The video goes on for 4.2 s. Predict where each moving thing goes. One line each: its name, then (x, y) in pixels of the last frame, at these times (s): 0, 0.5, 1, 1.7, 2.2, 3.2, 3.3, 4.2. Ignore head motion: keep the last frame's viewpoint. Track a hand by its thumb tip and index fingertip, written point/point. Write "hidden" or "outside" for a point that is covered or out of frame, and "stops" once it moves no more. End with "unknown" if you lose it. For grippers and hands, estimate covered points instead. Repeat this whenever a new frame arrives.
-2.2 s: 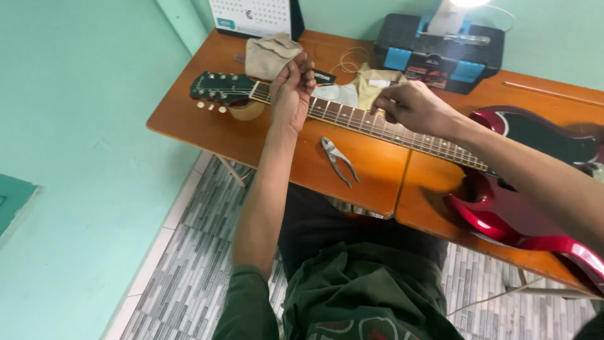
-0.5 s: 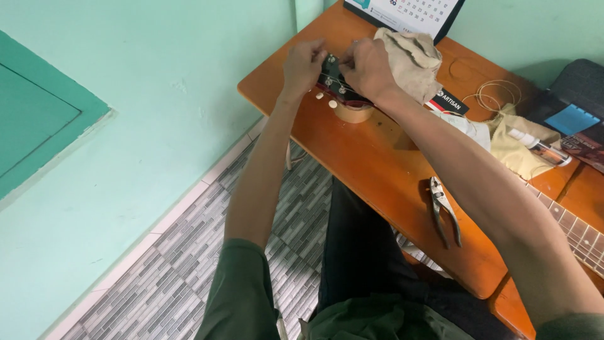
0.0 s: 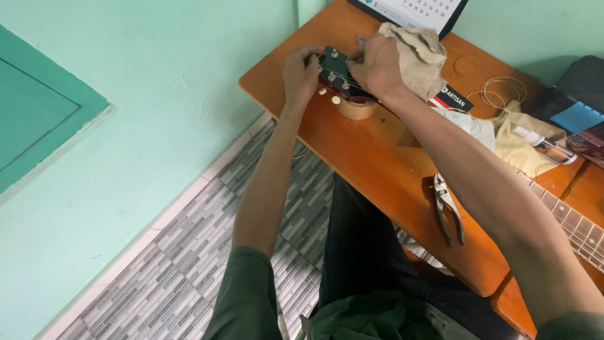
thin metal guitar string: (335, 60) (340, 63) (339, 62) (337, 61) (334, 60) (370, 77) (371, 76) (344, 51)
left hand: (312, 57)/(324, 51) (312, 59)/(325, 50) (312, 57)/(326, 50) (312, 58)/(326, 50) (314, 55)/(326, 50) (332, 42)/(329, 53) stops
right hand: (355, 60)/(349, 64) (356, 65)/(353, 65) (357, 64)/(353, 70) (352, 63)/(350, 66) (349, 63)/(348, 64) (412, 110)/(410, 100) (412, 110)/(410, 100) (356, 49)/(354, 53)

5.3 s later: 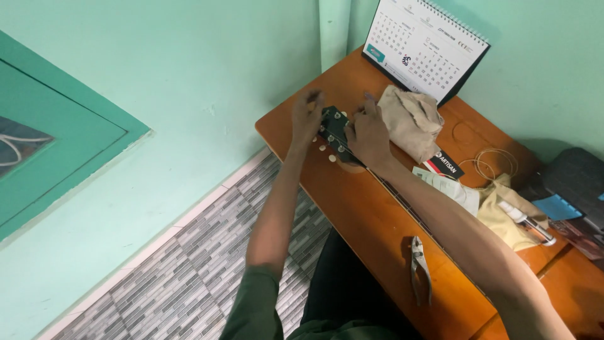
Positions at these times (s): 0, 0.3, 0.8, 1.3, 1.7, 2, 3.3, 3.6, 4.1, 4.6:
thin metal guitar string: (338, 117) (342, 122) (342, 122) (346, 119) (339, 113) (342, 108) (349, 124) (348, 125) (348, 122) (350, 119)
beige cloth: (412, 121) (412, 121) (412, 121) (412, 121) (412, 121) (412, 121) (412, 121) (412, 121) (413, 117) (408, 107)
left hand: (328, 95)/(325, 94) (340, 117)/(334, 114) (343, 118)/(336, 123) (344, 118)/(337, 121) (341, 111)/(334, 112) (339, 105)/(332, 104) (362, 137)/(372, 140) (360, 145)/(369, 145) (361, 142)/(370, 142) (366, 138)/(369, 138)
right hand: (346, 124)/(354, 128) (347, 122)/(353, 127) (346, 125)/(353, 128) (346, 110)/(350, 118) (332, 103)/(337, 108) (349, 93)/(351, 102) (339, 109)/(337, 105) (338, 112)/(334, 109) (336, 108)/(350, 124) (341, 104)/(345, 113)

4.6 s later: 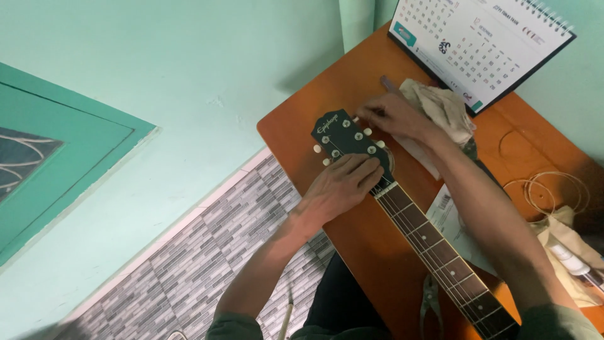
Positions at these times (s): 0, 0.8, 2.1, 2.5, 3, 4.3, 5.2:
thin metal guitar string: (355, 141) (357, 140) (349, 130) stops
beige cloth: (439, 118) (441, 125) (439, 127) (439, 127) (430, 123) (426, 149) (422, 146)
left hand: (374, 167)/(378, 168) (379, 168)/(381, 166) (343, 120)/(346, 124) (346, 121)/(345, 122) (346, 119)/(346, 123) (348, 128)/(347, 120) (349, 128)/(348, 120)
right hand: (348, 115)/(355, 124) (349, 119)/(357, 126) (354, 107)/(354, 108) (343, 114)/(357, 137) (351, 120)/(347, 121) (354, 126)/(353, 130) (351, 125)/(351, 123)

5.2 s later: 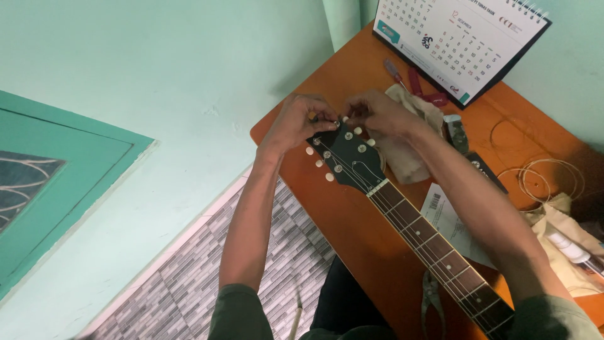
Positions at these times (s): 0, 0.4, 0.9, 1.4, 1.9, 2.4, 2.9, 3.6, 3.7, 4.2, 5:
beige cloth: (412, 142) (413, 143) (409, 138) (411, 142) (411, 113) (407, 136) (403, 135) (400, 136) (398, 136) (400, 99) (388, 93)
right hand: (342, 126)/(342, 123) (344, 109)/(349, 125) (344, 113)/(349, 123) (351, 118)/(346, 118) (345, 119)/(347, 120) (341, 120)/(349, 131) (339, 111)/(352, 130) (344, 114)/(360, 132) (341, 117)/(360, 134) (347, 114)/(356, 130) (347, 115)/(350, 131)

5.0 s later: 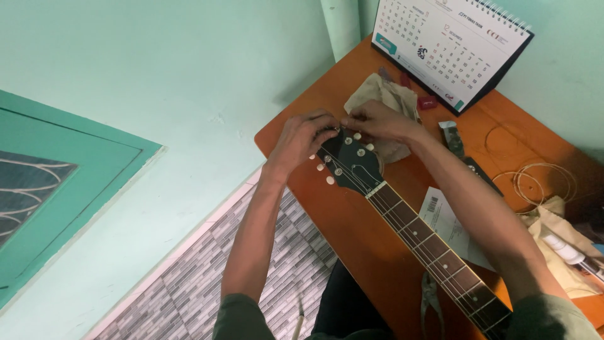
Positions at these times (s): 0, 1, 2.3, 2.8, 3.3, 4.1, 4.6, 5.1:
beige cloth: (384, 101) (382, 97) (375, 92) (372, 90) (370, 89) (369, 88) (372, 84) (368, 78)
left hand: (338, 132)/(337, 129) (341, 139)/(338, 127) (341, 139)/(337, 128) (341, 139)/(338, 128) (341, 138)/(338, 128) (338, 137)/(338, 126) (339, 138)/(339, 128) (337, 140)/(340, 111)
right hand: (346, 122)/(350, 137) (356, 123)/(346, 125) (351, 125)/(350, 125) (345, 128)/(341, 127) (343, 124)/(347, 130) (342, 128)/(342, 128) (344, 118)/(351, 135) (353, 128)/(346, 127)

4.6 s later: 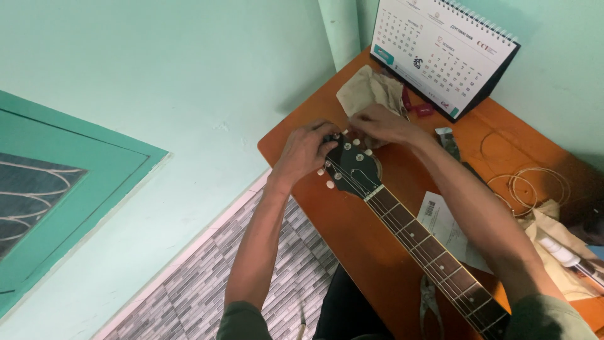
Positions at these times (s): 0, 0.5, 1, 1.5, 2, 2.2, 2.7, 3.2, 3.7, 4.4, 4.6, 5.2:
thin metal guitar string: (340, 141) (339, 141) (339, 141) (348, 150) (348, 150) (348, 150) (348, 150) hidden hidden hidden hidden hidden
left hand: (339, 144)/(339, 134) (337, 145)/(340, 117) (340, 146)/(341, 119) (420, 277)/(438, 250) (460, 312)/(486, 299) outside (375, 210)/(377, 183) (362, 179)/(360, 158) (375, 198)/(371, 171) outside outside outside
right hand: (344, 125)/(351, 141) (353, 134)/(347, 133) (342, 132)/(346, 137) (348, 132)/(345, 132) (353, 146)/(341, 130) (353, 148)/(339, 132) (351, 127)/(343, 132) (346, 135)/(344, 131) (351, 133)/(348, 121) outside outside outside

